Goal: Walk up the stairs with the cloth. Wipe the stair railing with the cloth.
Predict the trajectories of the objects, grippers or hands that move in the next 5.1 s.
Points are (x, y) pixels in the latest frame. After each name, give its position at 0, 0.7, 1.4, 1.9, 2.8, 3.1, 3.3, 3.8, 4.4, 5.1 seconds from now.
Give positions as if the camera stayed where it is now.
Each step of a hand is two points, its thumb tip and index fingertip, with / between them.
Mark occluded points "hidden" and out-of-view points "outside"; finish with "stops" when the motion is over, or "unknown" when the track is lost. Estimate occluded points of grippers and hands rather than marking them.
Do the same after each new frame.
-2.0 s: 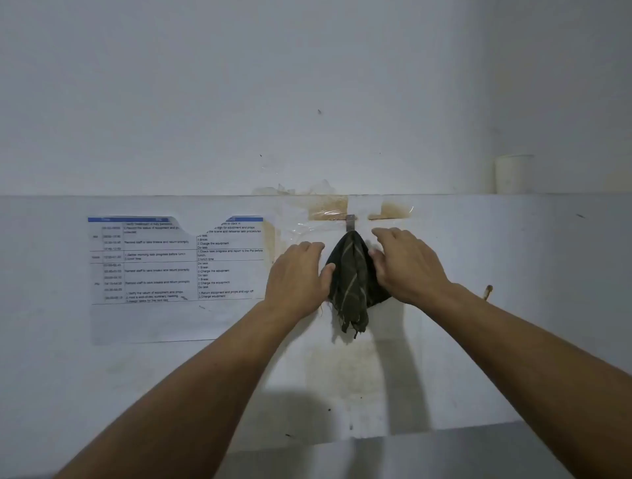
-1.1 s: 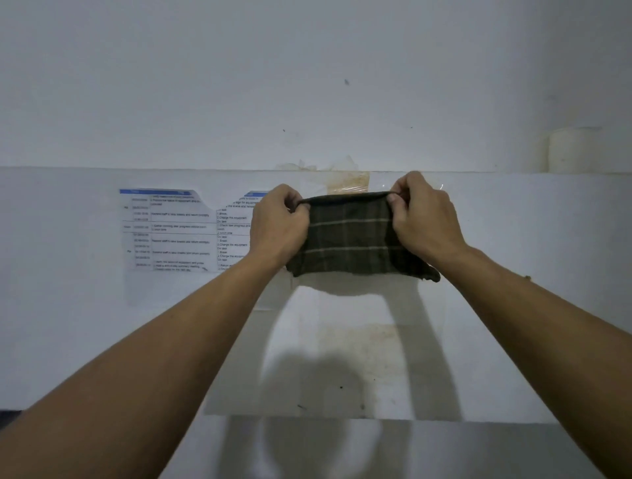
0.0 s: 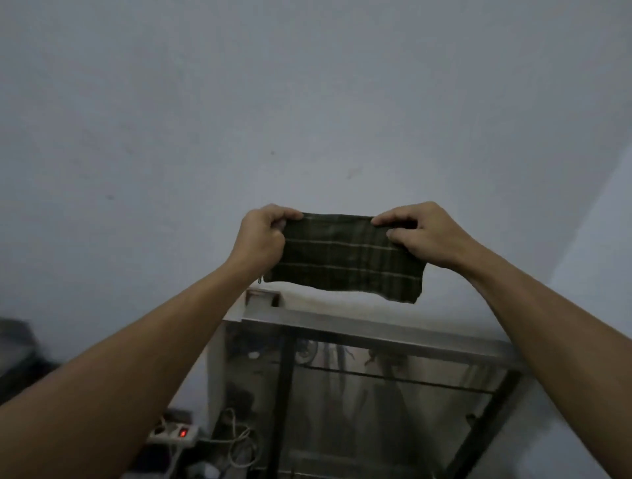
dark green plaid cloth: (344, 255) outside hidden hidden hidden hidden hidden hidden hidden hidden
left hand: (283, 218)/(303, 216) outside unknown
right hand: (390, 233)/(373, 223) outside unknown

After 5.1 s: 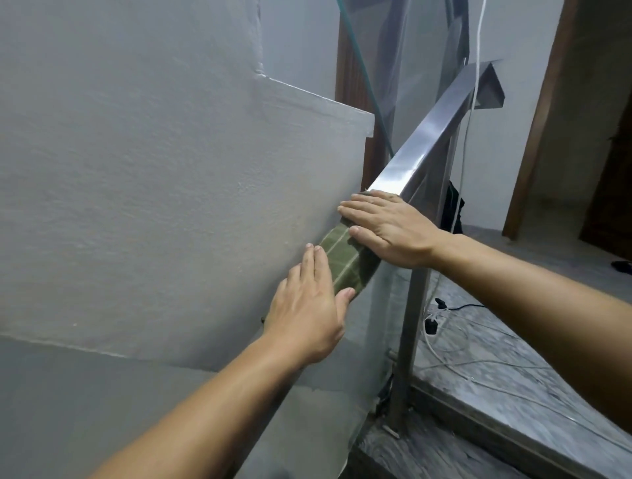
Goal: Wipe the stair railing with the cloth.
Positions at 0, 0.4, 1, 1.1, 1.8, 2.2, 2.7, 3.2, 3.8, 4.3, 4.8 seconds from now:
dark green plaid cloth: (346, 257) (276, 357) outside outside hidden hidden hidden hidden hidden hidden hidden
left hand: (351, 284)/(319, 241) (275, 398)/(236, 334) outside outside unknown
right hand: (352, 226)/(340, 206) (285, 334)/(272, 280) outside outside unknown

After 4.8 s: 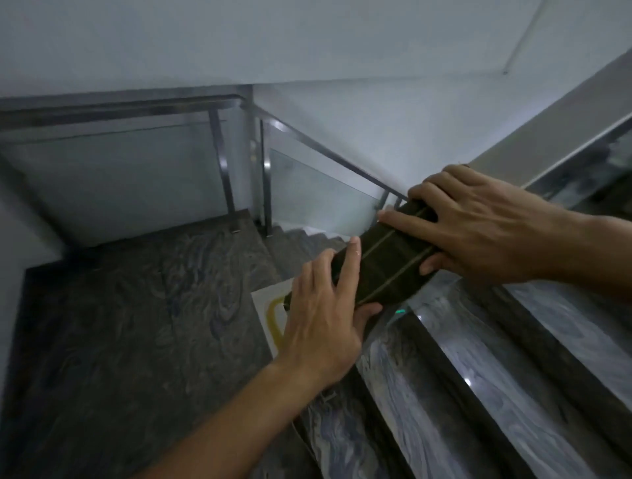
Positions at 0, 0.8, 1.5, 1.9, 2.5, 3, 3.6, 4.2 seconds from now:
dark green plaid cloth: (385, 262) (357, 279) (343, 310) (311, 331) (288, 349) (280, 342) (279, 340) (277, 318)
left hand: (381, 296)/(351, 236) (332, 306)/(348, 245) (318, 321)/(342, 281) (283, 328)/(317, 305) (265, 335)/(300, 334) (265, 335)/(300, 329) (263, 325)/(292, 324) (276, 301)/(289, 296)
right hand: (411, 255)/(391, 201) (372, 307)/(377, 243) (343, 348)/(349, 302) (293, 363)/(318, 331) (279, 357)/(312, 367) (262, 355)/(300, 352) (270, 352)/(306, 367) (265, 339)/(293, 337)

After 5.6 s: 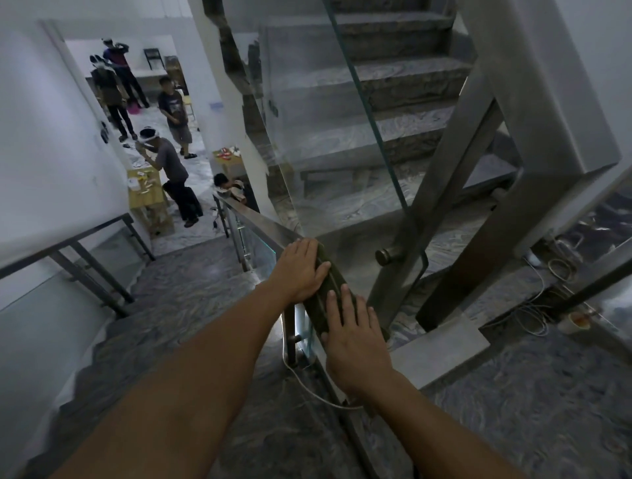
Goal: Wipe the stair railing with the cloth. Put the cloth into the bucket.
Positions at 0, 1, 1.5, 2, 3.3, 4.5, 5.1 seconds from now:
dark green plaid cloth: (324, 294) (313, 278) (356, 340) (400, 367) (629, 348) outside outside
left hand: (328, 262)/(316, 241) (311, 244)/(305, 249) (344, 309)/(323, 276) (398, 377)/(354, 322) (590, 328)/(584, 331) outside outside
right hand: (320, 330)/(333, 285) (314, 314)/(323, 274) (360, 395)/(363, 346) (434, 385)/(419, 349) outside outside outside

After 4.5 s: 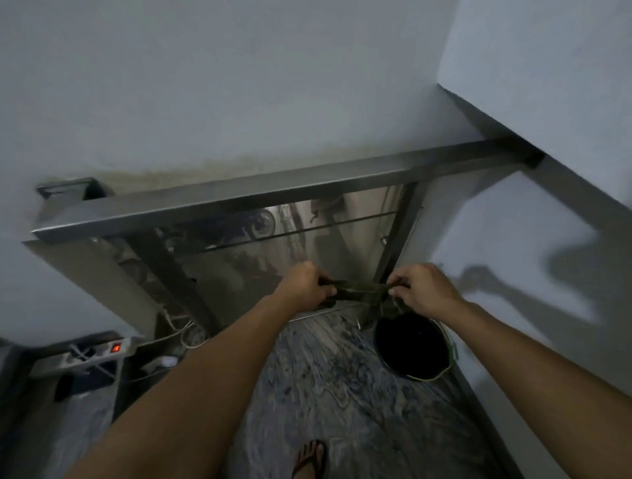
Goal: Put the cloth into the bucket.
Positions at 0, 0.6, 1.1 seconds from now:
dark green plaid cloth: (361, 293) (408, 311) (410, 341)
left hand: (333, 289)/(333, 288) (390, 300)/(390, 299) (394, 334)/(395, 332)
right hand: (391, 291)/(388, 289) (427, 316)/(424, 316) (424, 345)/(423, 342)

